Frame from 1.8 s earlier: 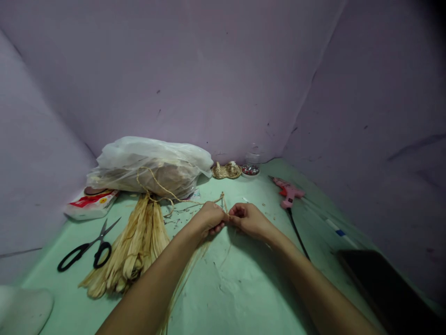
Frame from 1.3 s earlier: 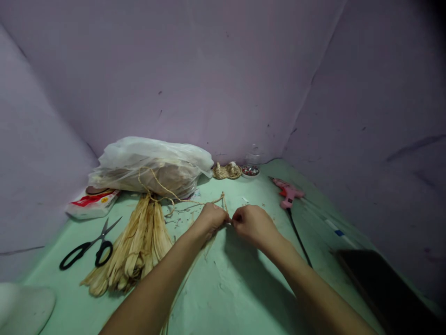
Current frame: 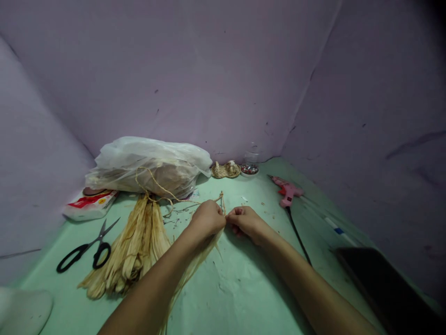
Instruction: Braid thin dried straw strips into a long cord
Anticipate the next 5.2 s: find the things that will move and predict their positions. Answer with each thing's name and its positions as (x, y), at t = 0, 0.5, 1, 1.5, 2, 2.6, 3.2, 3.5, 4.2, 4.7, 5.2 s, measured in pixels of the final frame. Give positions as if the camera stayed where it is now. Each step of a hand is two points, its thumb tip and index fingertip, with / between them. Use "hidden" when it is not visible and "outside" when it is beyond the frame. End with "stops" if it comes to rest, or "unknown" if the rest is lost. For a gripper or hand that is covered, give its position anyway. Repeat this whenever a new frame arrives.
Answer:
left hand: (221, 223)/(222, 222) (233, 233)/(228, 233) (228, 223)/(231, 225) (226, 223)/(225, 224) (224, 224)/(224, 223) (224, 224)/(223, 223) (218, 222)/(219, 224) (206, 218)/(207, 219) (225, 228)/(221, 232) (224, 215)/(223, 221) (226, 221)/(223, 224)
right hand: (228, 221)/(230, 221) (230, 221)/(230, 222) (230, 223)/(227, 222) (235, 223)/(231, 224) (229, 233)/(226, 235) (227, 219)/(227, 224) stops

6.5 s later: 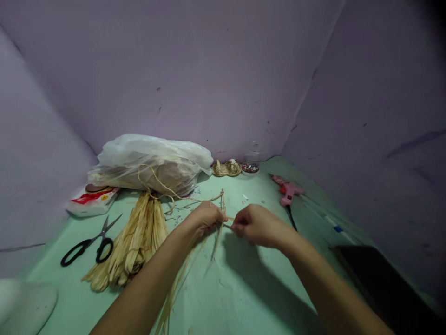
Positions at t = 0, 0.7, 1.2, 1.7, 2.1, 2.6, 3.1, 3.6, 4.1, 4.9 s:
left hand: (227, 220)/(224, 219) (219, 223)/(221, 224) (227, 234)/(229, 237) (226, 219)/(230, 217) (224, 221)/(225, 221) (225, 222)/(222, 222) (224, 223)/(222, 222) (224, 224)/(224, 223) (221, 226)/(223, 226) (224, 213)/(222, 216)
right hand: (236, 228)/(235, 233) (228, 222)/(228, 222) (229, 222)/(228, 222) (227, 217)/(228, 218) (227, 218)/(229, 221) (233, 220)/(227, 221) (233, 234)/(229, 236) (239, 211)/(234, 208) (228, 224)/(227, 223) (229, 222)/(231, 222)

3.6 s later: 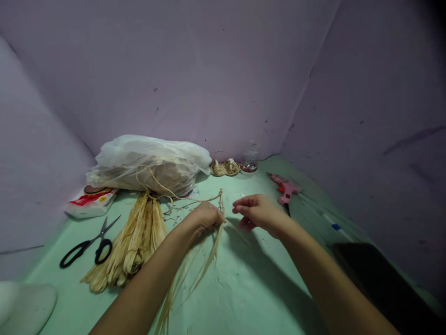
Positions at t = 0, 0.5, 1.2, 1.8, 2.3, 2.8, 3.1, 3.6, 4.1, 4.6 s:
left hand: (222, 223)/(222, 222) (220, 225)/(221, 225) (222, 212)/(220, 215) (226, 217)/(229, 219) (227, 217)/(230, 224) (230, 219)/(228, 225) (231, 222)/(227, 225) (230, 223)/(226, 226) stops
right hand: (237, 211)/(232, 208) (227, 223)/(226, 223) (228, 221)/(229, 222) (225, 222)/(229, 225) (228, 222)/(230, 225) (229, 221)/(231, 222) (231, 224)/(231, 223) (230, 224)/(231, 222) (234, 224)/(230, 225) (236, 223)/(235, 226)

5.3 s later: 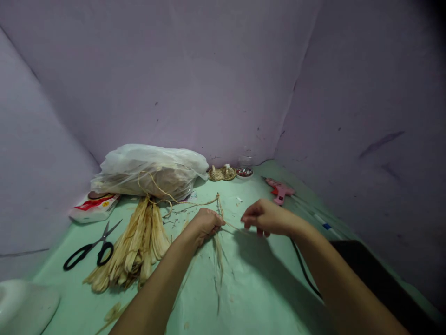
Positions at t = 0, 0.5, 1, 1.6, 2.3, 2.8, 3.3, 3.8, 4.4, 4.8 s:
thin dried straw strip: hidden hidden hidden hidden hidden (188, 263) (191, 254) (186, 271) (208, 254) (216, 260)
left hand: (224, 225)/(223, 225) (223, 225)/(223, 225) (218, 228)/(219, 232) (216, 217)/(218, 216) (185, 234)/(186, 234) (197, 237)/(199, 239) (205, 222)/(200, 228) (206, 222)/(204, 224) (224, 227)/(223, 228) (225, 227)/(227, 229)
right hand: (245, 224)/(244, 228) (225, 222)/(225, 225) (227, 225)/(226, 225) (229, 224)/(229, 224) (228, 224)/(228, 224) stops

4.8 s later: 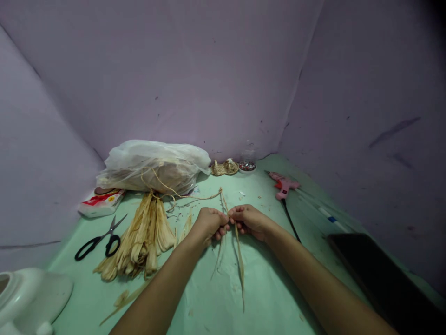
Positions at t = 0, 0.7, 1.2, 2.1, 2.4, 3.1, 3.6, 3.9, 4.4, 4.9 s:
left hand: (227, 220)/(229, 223) (227, 223)/(227, 221) (226, 219)/(226, 222) (229, 221)/(228, 221) (229, 220)/(225, 222) (228, 219)/(224, 219) (227, 219)/(227, 218) (225, 221)/(227, 222) (227, 221)/(228, 207) (223, 216)/(220, 202)
right hand: (230, 219)/(229, 219) (230, 219)/(232, 220) (227, 218)/(229, 217) (232, 221)/(232, 222) (234, 223)/(231, 224) (266, 250)/(266, 251) (230, 217)/(227, 216) stops

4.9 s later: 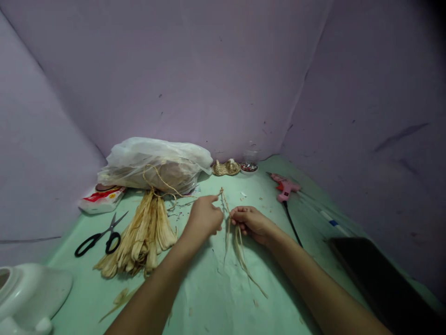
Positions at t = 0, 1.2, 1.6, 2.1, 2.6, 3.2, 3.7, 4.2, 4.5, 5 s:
left hand: (225, 217)/(221, 202) (229, 221)/(225, 222) (227, 223)/(225, 223) (230, 223)/(227, 222) (230, 222)/(230, 222) (227, 223)/(230, 225) (231, 227)/(228, 228) unknown
right hand: (232, 219)/(232, 219) (237, 219)/(233, 220) (237, 220)/(235, 220) (236, 223)/(235, 226) (241, 236)/(239, 240) (232, 224)/(231, 224) stops

